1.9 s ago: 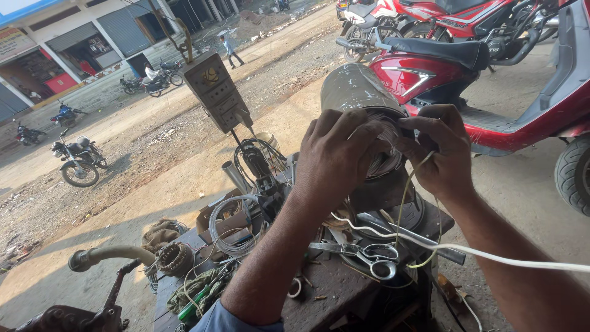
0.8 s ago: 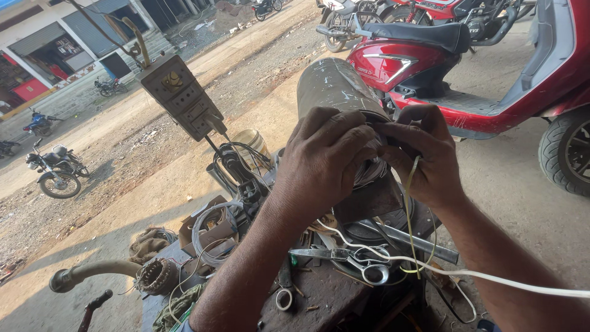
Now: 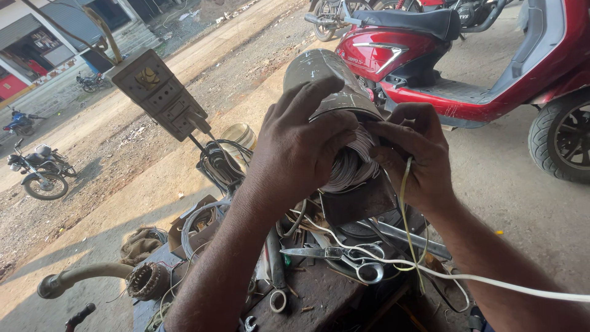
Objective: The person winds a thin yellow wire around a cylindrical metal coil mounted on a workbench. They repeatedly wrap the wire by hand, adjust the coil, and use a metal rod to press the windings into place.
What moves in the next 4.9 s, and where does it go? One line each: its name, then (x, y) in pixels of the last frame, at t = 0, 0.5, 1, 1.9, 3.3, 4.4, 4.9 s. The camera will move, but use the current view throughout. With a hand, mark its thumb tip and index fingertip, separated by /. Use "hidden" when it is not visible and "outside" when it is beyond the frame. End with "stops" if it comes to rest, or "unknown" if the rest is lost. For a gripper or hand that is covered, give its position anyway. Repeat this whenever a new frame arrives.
thin yellow wire strip: (403, 189) (413, 190) (417, 201) (403, 203) (387, 212) (450, 237) (448, 235)
left hand: (350, 135)/(353, 117) (342, 146)/(369, 123) (352, 137)/(369, 117) (345, 162)/(358, 111) (373, 207)/(370, 126) (301, 262)/(296, 255) (290, 262)/(287, 254)
right hand: (368, 154)/(373, 125) (375, 153)/(375, 128) (382, 169)/(379, 141) (389, 170)/(380, 136) (366, 179)/(385, 141) (463, 223)/(474, 211) (459, 217)/(470, 206)

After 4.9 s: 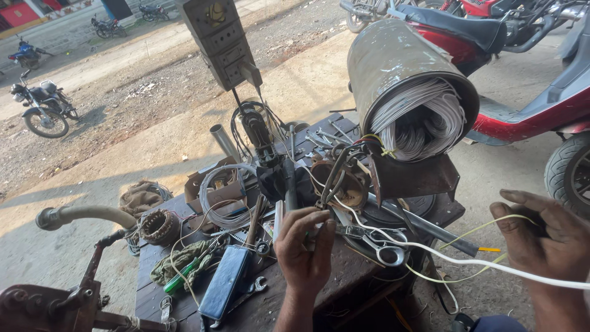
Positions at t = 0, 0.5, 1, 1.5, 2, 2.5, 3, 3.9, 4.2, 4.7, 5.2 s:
thin yellow wire strip: (479, 228) (475, 214) (412, 135) (421, 159) (437, 162) (431, 147) (486, 163) (431, 214) (399, 179) (402, 178) (538, 263)
left hand: (330, 222)/(328, 214) (387, 156)/(382, 132) (410, 122)/(432, 79) (418, 117)/(436, 89) (420, 118)/(447, 85) (410, 121)/(434, 88) (407, 143)/(411, 70) (387, 178)/(390, 159) (394, 180)/(408, 153) (395, 176)/(398, 143) (320, 205)/(309, 185)
right hand: (496, 212)/(509, 203) (483, 198)/(493, 183) (432, 121)/(449, 93) (431, 131)/(448, 95) (440, 115)/(446, 96) (439, 101)/(447, 98) (487, 136)/(507, 110) (414, 201)/(427, 147) (405, 176)/(402, 128) (400, 175)/(400, 138) (541, 203)/(554, 195)

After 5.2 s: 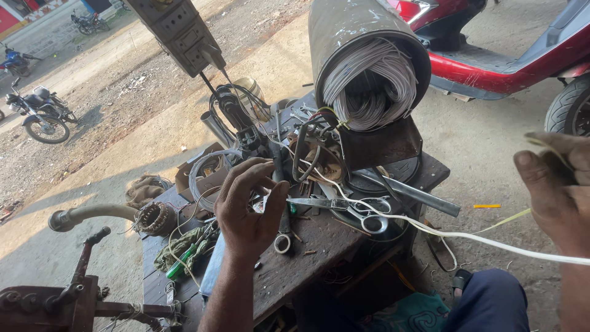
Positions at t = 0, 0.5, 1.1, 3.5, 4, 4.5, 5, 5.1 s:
thin yellow wire strip: (516, 217) (451, 210) (390, 165) (396, 174) (408, 178) (403, 175) (398, 173) (397, 170)
metal motor cylinder with white windings: (367, 53) (367, 53) (368, 49) (379, 72) (373, 107) (377, 86) (381, 65) (374, 67)
left hand: (286, 183)/(270, 164) (338, 144)/(309, 105) (350, 79)/(360, 7) unknown
right hand: (518, 156)/(532, 146) (433, 163)/(436, 152) (396, 132)/(402, 124) (406, 140)/(412, 133) (398, 145)/(407, 144) unknown

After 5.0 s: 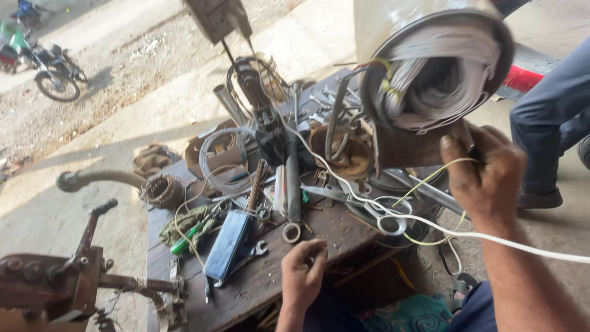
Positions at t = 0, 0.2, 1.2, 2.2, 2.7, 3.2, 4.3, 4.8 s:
thin yellow wire strip: (433, 175) (434, 173) (458, 183) (469, 158) (489, 160) (439, 130) (452, 159) (467, 192)
metal motor cylinder with white windings: (433, 51) (425, 53) (424, 29) stops
rusty metal swivel stand: (411, 148) (413, 147) (428, 144) stops
left hand: (324, 252)/(323, 243) (326, 253)/(325, 245) (405, 155)/(406, 133) (416, 130)/(413, 109) (423, 127)/(413, 109) (412, 128)/(409, 111) (422, 127)/(410, 109) (407, 156)/(394, 119)
right hand: (449, 137)/(456, 134) (446, 136)/(451, 127) (464, 122)/(485, 102) (463, 110)/(480, 87) (480, 90)/(486, 75) (474, 74)/(483, 76) (460, 107)/(478, 82) (475, 156)/(488, 131)

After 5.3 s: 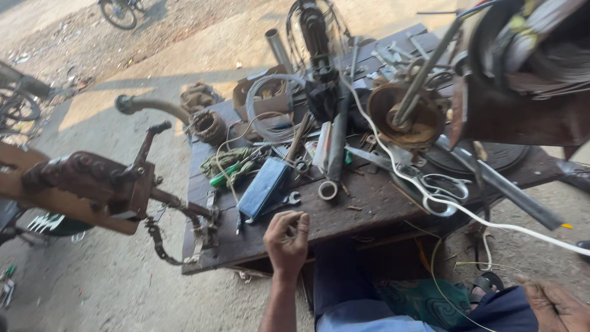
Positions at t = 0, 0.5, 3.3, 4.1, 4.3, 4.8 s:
thin yellow wire strip: (475, 264) (428, 269) (579, 193) (582, 177) outside outside
left hand: (306, 212)/(302, 210) (291, 201)/(291, 203) (413, 273)/(415, 243) (534, 159)/(543, 142) (516, 155)/(528, 141) (557, 202)/(562, 181)
right hand: (520, 273)/(519, 269) (455, 273)/(454, 265) (574, 238)/(582, 224) outside outside outside

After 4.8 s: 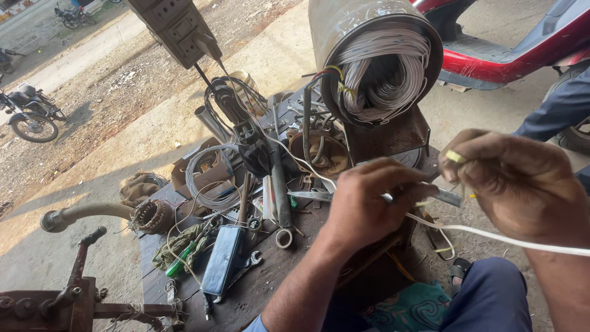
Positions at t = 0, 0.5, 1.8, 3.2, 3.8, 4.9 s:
thin yellow wire strip: (452, 159) (411, 178) (443, 102) (424, 93) (425, 90) (414, 93)
left hand: (426, 188)/(422, 173) (419, 188)/(413, 172) (414, 92)/(382, 61) (395, 89)/(382, 66) (387, 100)/(378, 63) (394, 113)/(372, 63)
right hand: (468, 175)/(450, 164) (424, 189)/(430, 185) (450, 117)/(463, 122) (433, 101)/(433, 101) (429, 101)/(436, 93) (428, 95)/(423, 95)

